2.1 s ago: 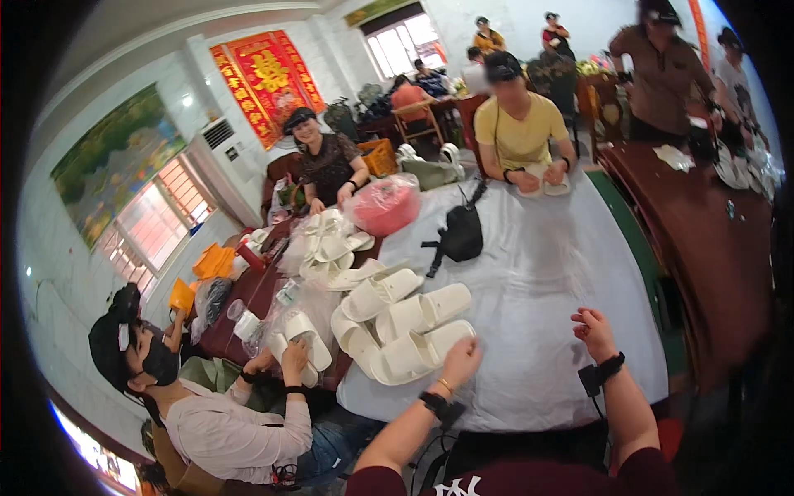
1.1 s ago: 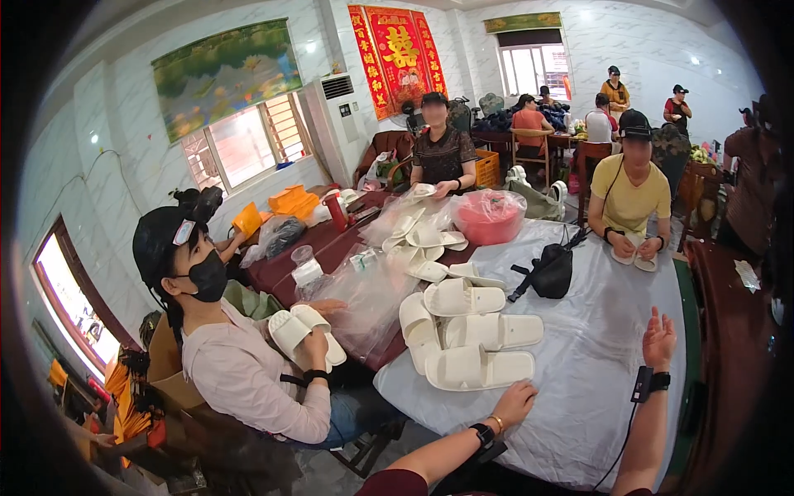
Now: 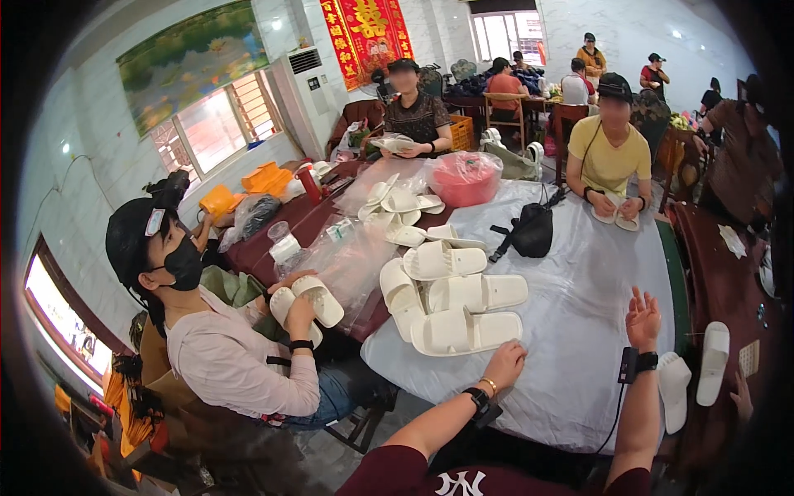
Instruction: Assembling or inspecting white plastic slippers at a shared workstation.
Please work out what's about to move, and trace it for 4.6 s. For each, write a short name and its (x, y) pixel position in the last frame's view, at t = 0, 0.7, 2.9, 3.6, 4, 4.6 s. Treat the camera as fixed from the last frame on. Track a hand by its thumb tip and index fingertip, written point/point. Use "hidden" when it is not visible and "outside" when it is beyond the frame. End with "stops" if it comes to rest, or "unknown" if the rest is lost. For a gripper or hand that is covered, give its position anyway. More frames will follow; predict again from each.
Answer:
white plastic slipper (left foot): (674, 391) (674, 391) (562, 398) (550, 390) stops
white plastic slipper (right foot): (713, 362) (713, 362) (597, 389) stops
left hand: (522, 358)/(524, 356) (510, 358)/(511, 356) (557, 398)/(553, 371) (543, 381)/(543, 361) stops
right hand: (656, 297)/(646, 290) (636, 337)/(634, 330) (609, 378)/(613, 367) (609, 389)/(616, 374) stops

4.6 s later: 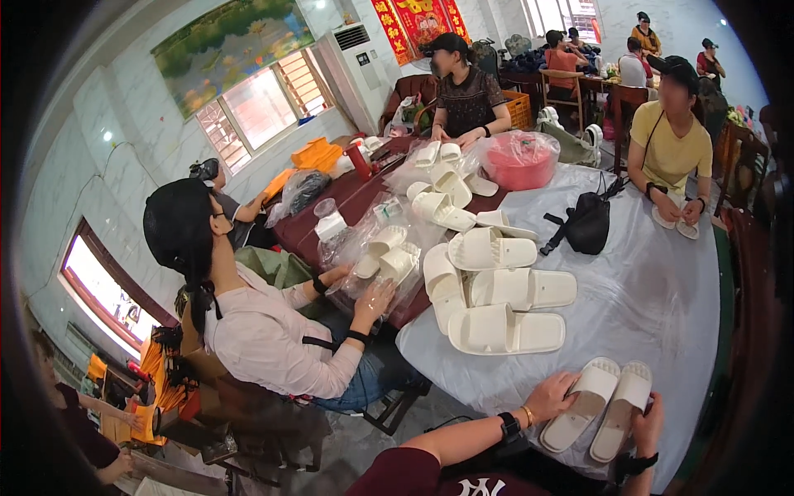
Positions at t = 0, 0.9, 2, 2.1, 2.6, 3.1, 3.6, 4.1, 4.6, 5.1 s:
thin clear plastic tie: hidden hidden hidden (662, 341) (640, 402) (626, 393) (603, 399) (567, 433) (590, 399) hidden
left hand: (575, 394)/(578, 373) (567, 376)/(570, 360) (547, 392)/(552, 378) (550, 392)/(555, 378) (595, 405)/(606, 391) (617, 408)/(618, 403) (595, 403)/(599, 399) (558, 429)/(564, 428) (584, 397)/(587, 395) (567, 391)/(570, 365)
right hand: (637, 409)/(649, 396) (630, 409)/(641, 397) (665, 348)/(664, 346) (663, 353)/(661, 352) (655, 426)/(656, 422) (633, 391)/(632, 386) (626, 348)/(624, 329) (627, 332)/(626, 316) (593, 412)/(580, 401) (669, 438)/(667, 440)

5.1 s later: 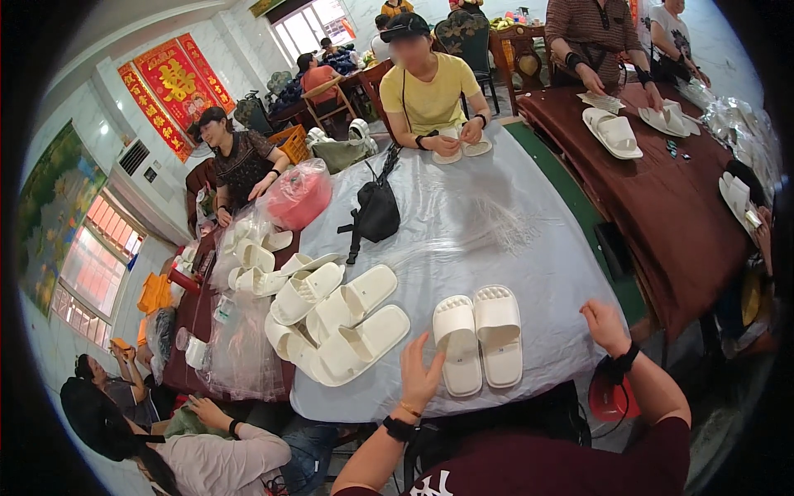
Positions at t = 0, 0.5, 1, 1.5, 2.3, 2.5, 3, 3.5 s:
left hand: (441, 355)/(424, 335) (453, 373)/(437, 349) (455, 372)/(439, 346) (455, 368)/(437, 344) stops
right hand: (583, 310)/(583, 312) (579, 305)/(580, 299) (543, 284)/(546, 283) (540, 281)/(542, 277) (534, 290)/(538, 292) (535, 291)/(539, 293) (535, 296)/(537, 297) (521, 324)/(522, 319)

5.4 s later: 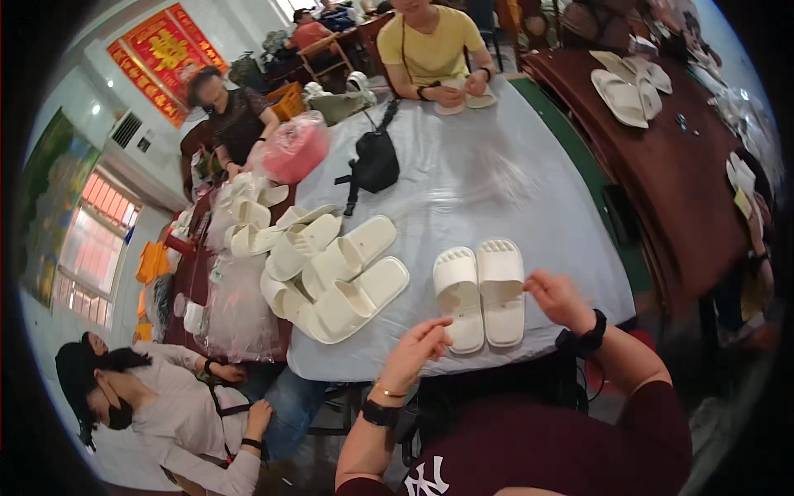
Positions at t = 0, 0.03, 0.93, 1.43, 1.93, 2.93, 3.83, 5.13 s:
thin clear plastic tie: (489, 304) (491, 305) (468, 373) (477, 302) (477, 292) (478, 273) (471, 241) (474, 249)
left hand: (428, 327)/(437, 320) (440, 326)/(449, 321) (447, 341)/(450, 349) (460, 304)/(459, 316) (479, 311)/(471, 286) (433, 273)/(430, 271) (451, 233)/(454, 232) (466, 244)/(468, 244)
right hand: (532, 286)/(531, 286) (527, 295)/(526, 293) (508, 349)/(501, 346) (506, 306)/(498, 301) (519, 289)/(514, 284) (532, 249)/(530, 246) (494, 233)/(491, 231) (484, 252)/(483, 250)

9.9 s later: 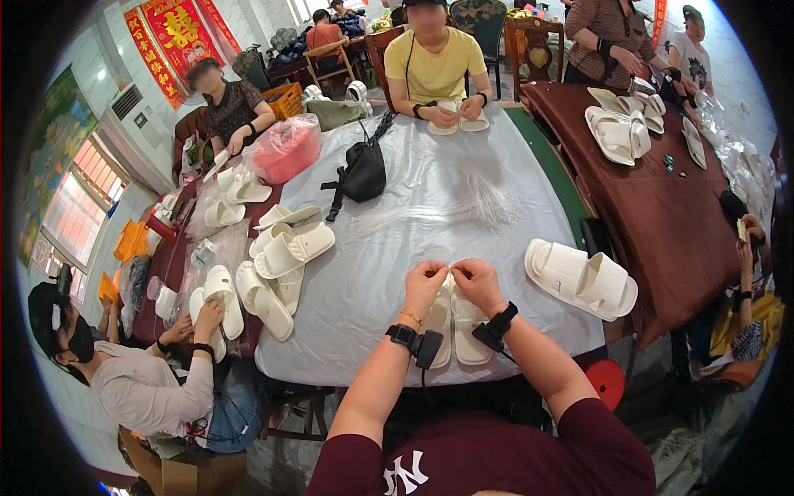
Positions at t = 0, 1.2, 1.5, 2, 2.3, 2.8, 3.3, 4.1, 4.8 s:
white plastic slipper (left foot): (437, 319) (437, 319) (437, 319) (437, 319) (437, 319) (433, 307) (278, 270) hidden hidden
white plastic slipper (right foot): (470, 319) (470, 319) (470, 319) (470, 319) (470, 319) (475, 305) (315, 277) hidden hidden
nested pair of white slippers: (581, 279) (581, 279) (581, 279) (581, 279) (581, 279) (581, 279) (581, 279) (577, 278) (449, 304)
left hand: (444, 269)/(444, 268) (451, 272)/(448, 268) (453, 268)/(448, 264) (462, 269)/(453, 268) (439, 269)/(429, 259) (463, 307)/(446, 313) (304, 266)/(291, 269) (429, 339)/(424, 329) (374, 312)/(387, 314)
right hand: (454, 271)/(455, 269) (456, 271)/(457, 269) (458, 271)/(458, 268) (464, 272)/(464, 266) (470, 255)/(470, 241) (500, 282)/(499, 273) (505, 282)/(502, 276) (593, 276)/(623, 262) (492, 304)/(508, 270)

